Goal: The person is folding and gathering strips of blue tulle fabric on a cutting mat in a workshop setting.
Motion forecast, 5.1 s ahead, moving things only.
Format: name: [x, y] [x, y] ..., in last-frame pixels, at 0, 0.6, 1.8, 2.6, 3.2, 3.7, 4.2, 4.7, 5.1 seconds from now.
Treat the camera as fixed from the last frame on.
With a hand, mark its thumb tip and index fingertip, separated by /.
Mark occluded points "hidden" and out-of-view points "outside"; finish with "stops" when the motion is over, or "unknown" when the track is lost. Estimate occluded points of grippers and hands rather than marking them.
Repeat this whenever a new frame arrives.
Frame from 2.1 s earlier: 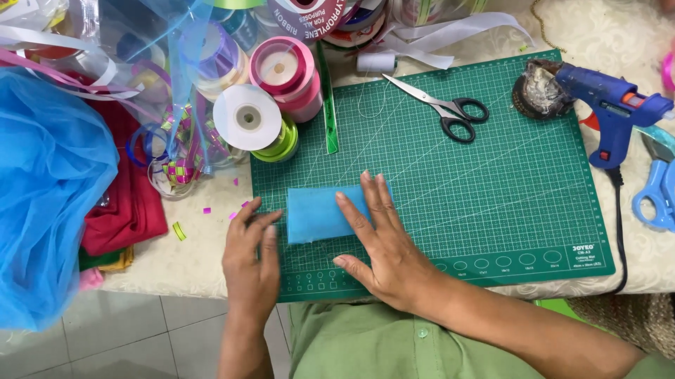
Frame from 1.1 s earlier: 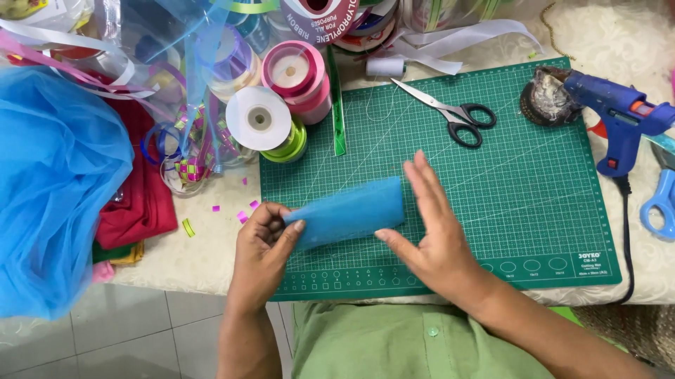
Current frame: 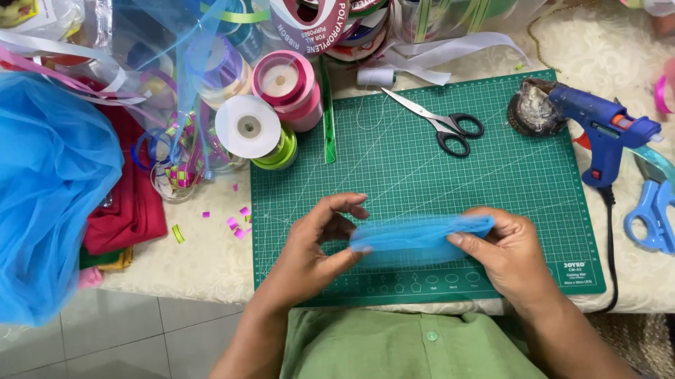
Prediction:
blue tulle strip: [420, 238] [424, 228] [422, 229] [423, 228] [424, 225] [417, 217] [416, 192] stops
left hand: [368, 247]/[360, 196] [375, 242]/[373, 214] [369, 234]/[351, 224] [368, 220]/[381, 218] [365, 216]/[379, 208] [380, 204]/[391, 204] [402, 163]/[398, 142] [396, 174]/[399, 157] [393, 168]/[400, 149]
right hand: [449, 238]/[453, 227] [466, 223]/[469, 208] [467, 227]/[469, 212] [479, 223]/[479, 210] [475, 213]/[474, 209] [410, 237]/[402, 172] [415, 153]/[415, 145] [424, 155]/[418, 148] [426, 152]/[420, 146]

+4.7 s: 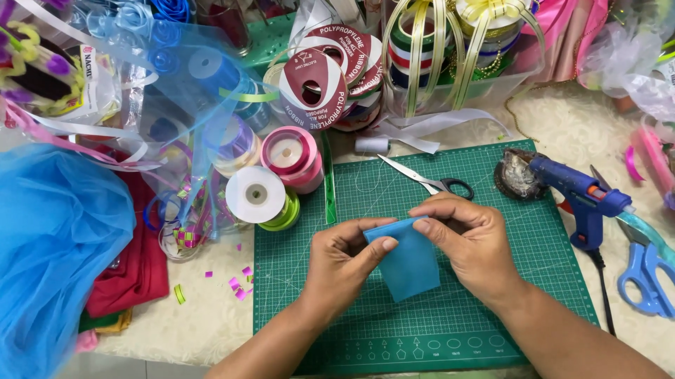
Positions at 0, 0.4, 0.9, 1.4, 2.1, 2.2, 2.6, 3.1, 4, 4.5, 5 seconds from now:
blue tulle strip: [407, 259] [408, 260] [407, 252] [388, 229] [383, 245] [384, 245] [383, 254] [389, 247] [391, 211] [399, 230] [409, 230]
left hand: [392, 242]/[395, 224] [389, 237]/[396, 218] [399, 251]/[394, 231] [391, 238]/[380, 215] [385, 234]/[384, 225] [386, 236]/[383, 228] [391, 239]/[385, 231] [385, 238]/[362, 191] [383, 207]/[366, 179] [396, 219]/[396, 205] [386, 243]/[390, 227]
right hand: [418, 224]/[412, 217] [419, 221]/[414, 216] [408, 219]/[407, 191] [397, 224]/[398, 205] [395, 235]/[394, 229] [396, 235]/[395, 230] [386, 242]/[384, 238] [386, 238]/[387, 231] [401, 205]/[406, 198] [419, 188]/[403, 190] [431, 194]/[435, 186]

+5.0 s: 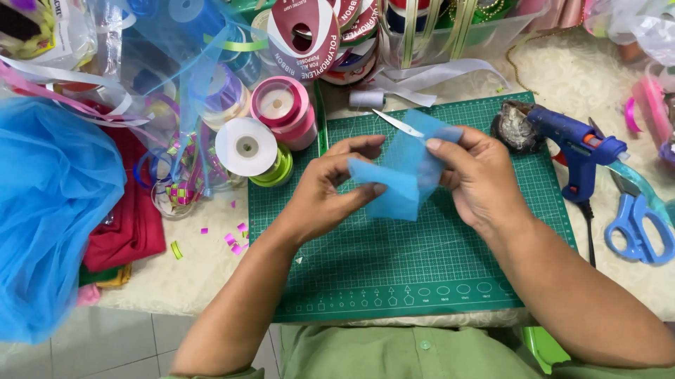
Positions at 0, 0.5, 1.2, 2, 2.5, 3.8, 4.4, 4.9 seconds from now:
blue tulle strip: [405, 179] [407, 226] [411, 228] [411, 225] [406, 225] [389, 231] stops
left hand: [382, 191]/[386, 174] [315, 244]/[335, 246] [325, 251]/[345, 223] [408, 287]/[411, 233] [417, 280]/[411, 235] [415, 280]/[406, 237] stops
right hand: [428, 144]/[432, 136] [492, 217]/[507, 201] [497, 220]/[517, 192] [485, 223]/[503, 198] [471, 218]/[478, 205] [423, 233]/[414, 218] [421, 232]/[415, 231] [417, 234]/[411, 233]

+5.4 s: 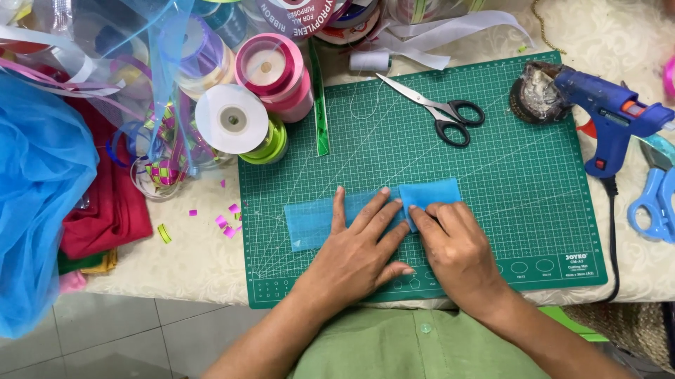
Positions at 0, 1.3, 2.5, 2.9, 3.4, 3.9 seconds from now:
blue tulle strip: [390, 214] [384, 207] [404, 211] [402, 207] [401, 207] [406, 207]
left hand: [416, 271]/[407, 224] [398, 231]/[337, 183] [383, 224]/[379, 177] [370, 217]/[377, 177] [391, 219]/[373, 173] [414, 219]/[385, 173]
right hand: [419, 215]/[411, 212] [421, 226]/[394, 203] [423, 225]/[415, 198] [427, 223]/[418, 193] [417, 223]/[417, 196] [431, 212]/[428, 186]

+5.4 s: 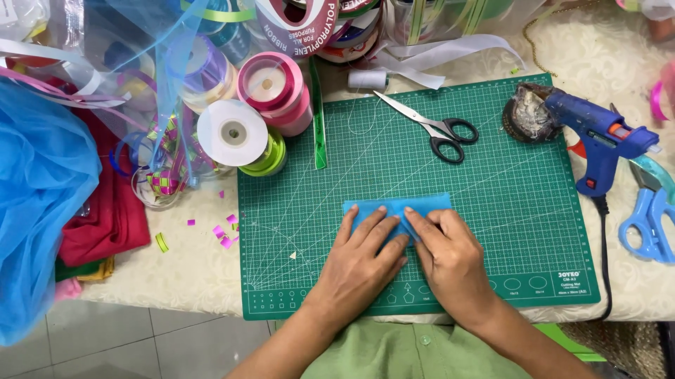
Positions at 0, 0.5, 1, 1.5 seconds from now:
left hand: [406, 253]/[404, 238] [410, 266]/[405, 233] [388, 236]/[393, 215] [388, 257]/[378, 221]
right hand: [418, 231]/[409, 207] [415, 229]/[408, 207] [409, 240]/[409, 226] [400, 250]/[399, 227]

